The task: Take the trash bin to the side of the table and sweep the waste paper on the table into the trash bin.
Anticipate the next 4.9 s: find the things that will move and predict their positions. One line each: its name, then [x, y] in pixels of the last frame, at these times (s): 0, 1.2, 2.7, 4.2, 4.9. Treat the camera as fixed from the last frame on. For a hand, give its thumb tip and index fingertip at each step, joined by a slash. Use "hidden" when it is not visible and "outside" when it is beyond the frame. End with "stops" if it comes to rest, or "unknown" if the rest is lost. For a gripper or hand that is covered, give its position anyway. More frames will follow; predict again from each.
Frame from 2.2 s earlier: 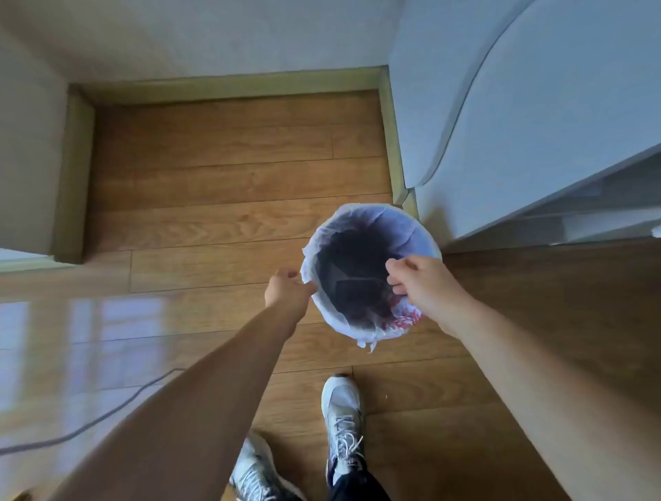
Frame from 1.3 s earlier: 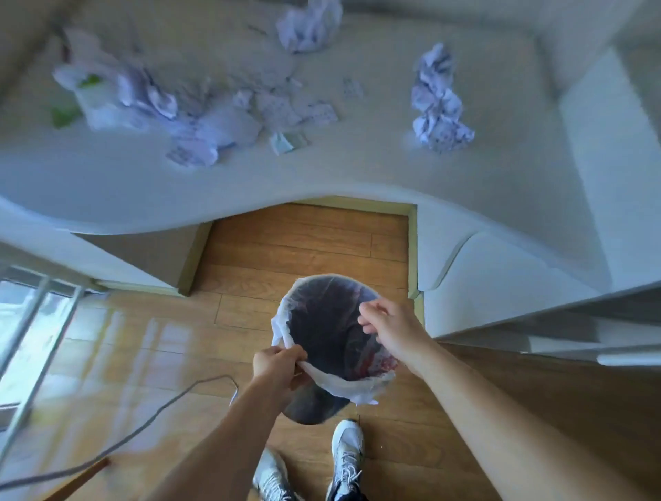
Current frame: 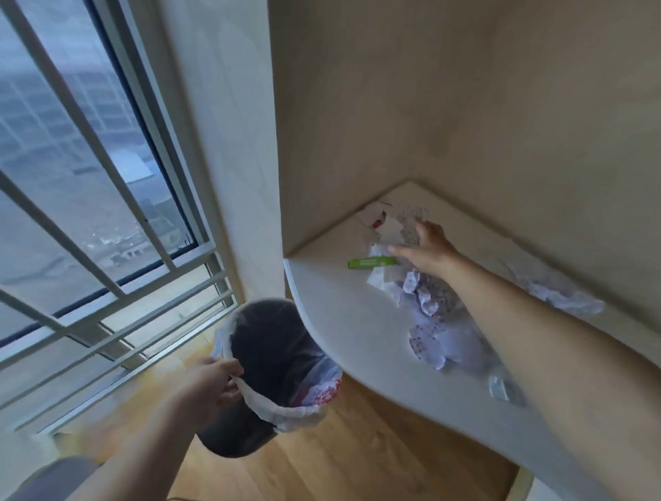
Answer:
dark trash bin with white liner: [271, 377] [274, 361] [288, 355] [289, 375] [278, 348]
green pen: [372, 262] [363, 320] [371, 369] [398, 479] [398, 479]
pile of crumpled and torn paper: [408, 269] [376, 309] [339, 324] [323, 333] [291, 347]
left hand: [241, 376]/[238, 374] [253, 359]/[250, 360] [265, 341]/[264, 342] [276, 356]/[274, 355] [259, 341]/[257, 341]
right hand: [387, 247]/[414, 219] [341, 308]/[330, 278] [334, 312]/[321, 290] [322, 350]/[324, 300] [329, 274]/[330, 255]

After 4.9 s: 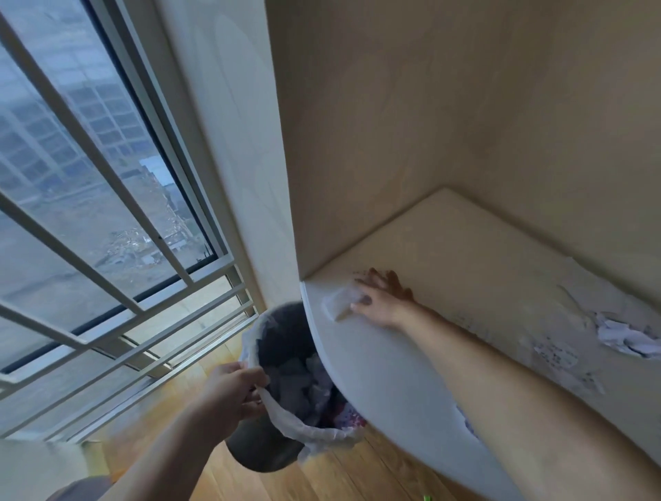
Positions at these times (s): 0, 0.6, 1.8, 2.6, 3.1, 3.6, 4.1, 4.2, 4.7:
dark trash bin with white liner: [289, 393] [332, 436] outside outside [316, 448] [327, 461] outside outside outside
pile of crumpled and torn paper: [305, 390] [355, 440] hidden hidden hidden hidden hidden hidden hidden
pile of printed paper scraps: [503, 394] [502, 388] outside outside [329, 467] [349, 466] outside outside outside
small pale green paper scrap: [568, 459] [568, 459] [568, 459] [409, 494] hidden hidden hidden hidden hidden
left hand: [268, 385]/[266, 382] [303, 429]/[300, 420] [323, 481]/[324, 477] [335, 495]/[336, 489] [283, 446]/[282, 440] [300, 438]/[300, 434] [382, 484]/[383, 483] outside/[404, 497] outside
right hand: [350, 302]/[352, 278] [490, 336]/[520, 311] [430, 479]/[422, 427] outside/[394, 469] [338, 385]/[330, 344] [475, 400]/[485, 360] outside outside outside

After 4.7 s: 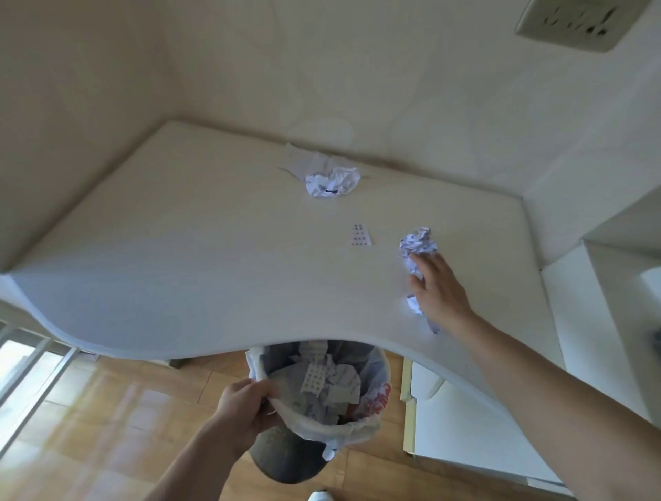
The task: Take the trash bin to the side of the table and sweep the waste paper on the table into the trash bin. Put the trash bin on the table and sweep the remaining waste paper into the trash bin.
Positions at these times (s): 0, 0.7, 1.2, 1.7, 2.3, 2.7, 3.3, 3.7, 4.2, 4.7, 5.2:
dark trash bin with white liner: [315, 403] [295, 408] [261, 409] [121, 460] outside [34, 208] [125, 202] [104, 196] stops
pile of printed paper scraps: [322, 380] [270, 393] [228, 402] [49, 488] outside outside [63, 198] [67, 203] stops
crumpled printed paper wads: [419, 271] [284, 371] [270, 400] [105, 461] outside outside [118, 160] stops
crumpled white paper sheet: [327, 177] [327, 177] [327, 177] [327, 177] [327, 177] [327, 177] [327, 177] [327, 177] [327, 177] [321, 178] [315, 215]
left hand: [278, 399]/[276, 395] [268, 404]/[270, 395] [197, 431]/[196, 427] outside outside outside outside outside [290, 209]/[287, 204] [309, 170]/[298, 155] [310, 214]/[295, 203]
right hand: [414, 274]/[414, 256] [303, 380]/[289, 358] [279, 379]/[272, 371] [173, 414]/[178, 400] outside [3, 111]/outside [167, 117]/[159, 107] [298, 137]/[297, 150] [350, 233]/[358, 199] [330, 169]/[331, 143] [312, 204]/[311, 188]

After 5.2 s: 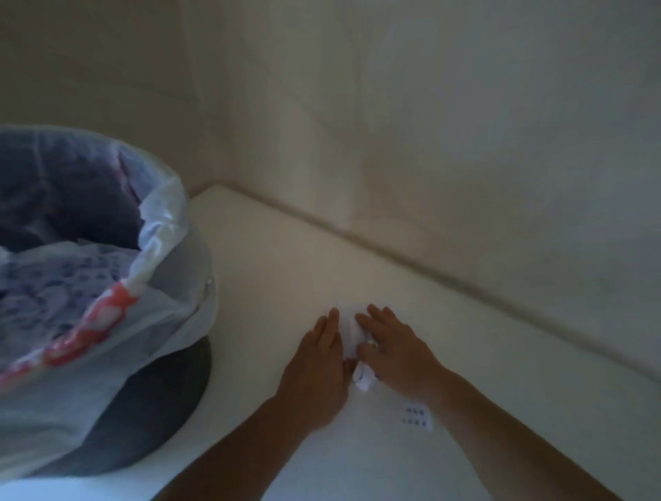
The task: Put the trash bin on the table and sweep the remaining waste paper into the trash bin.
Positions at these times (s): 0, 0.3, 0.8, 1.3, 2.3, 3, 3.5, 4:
dark trash bin with white liner: [93, 300] [93, 300] [93, 300] [93, 300] [19, 332] outside outside outside
crumpled printed paper wads: [62, 289] [62, 289] [62, 289] [62, 289] [61, 312] outside outside outside
crumpled white paper sheet: [356, 351] [344, 409] [337, 427] [285, 438] [220, 498] stops
left hand: [350, 357]/[333, 325] [331, 419]/[318, 415] [346, 481]/[332, 387] [253, 453]/[250, 391] outside unknown
right hand: [356, 342]/[358, 310] [346, 392]/[352, 343] [344, 395]/[363, 370] [313, 352]/[337, 334] [35, 236]/[87, 202] unknown

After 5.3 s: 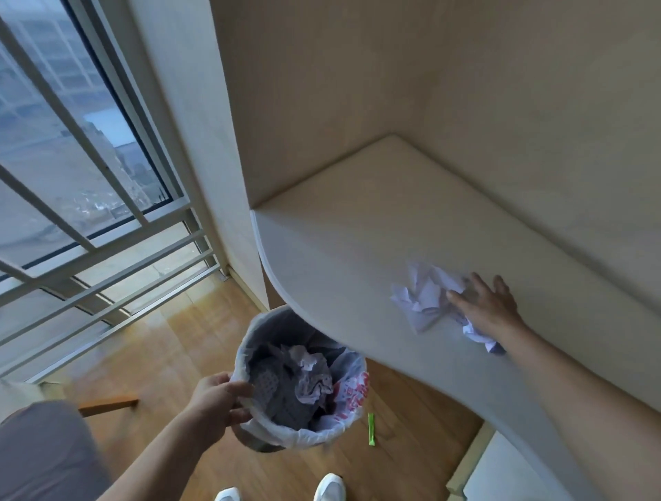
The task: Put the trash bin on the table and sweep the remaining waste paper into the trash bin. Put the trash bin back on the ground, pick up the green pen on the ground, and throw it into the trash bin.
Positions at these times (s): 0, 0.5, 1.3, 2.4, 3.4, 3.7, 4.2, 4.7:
dark trash bin with white liner: [299, 380] [316, 377] [306, 381] outside [432, 499] outside outside outside
green pen: [372, 429] [372, 429] [372, 429] [372, 429] [372, 429] [372, 429] [371, 426] [358, 420]
pile of printed paper scraps: [268, 384] [286, 375] hidden hidden hidden hidden hidden hidden
crumpled printed paper wads: [311, 376] [330, 369] hidden outside outside outside stops
crumpled white paper sheet: [439, 302] [368, 307] [328, 404] outside outside outside stops
left hand: [253, 398]/[250, 392] [276, 381]/[273, 374] [268, 393]/[264, 386] outside/[367, 500] [401, 498]/[398, 486] [389, 439]/[383, 445] [333, 396]/[334, 400] [348, 408]/[350, 410]
right hand: [445, 291]/[465, 277] [357, 305]/[355, 285] [321, 372]/[325, 346] outside outside [435, 466]/[441, 458] [366, 434]/[372, 430] [359, 434]/[356, 432]

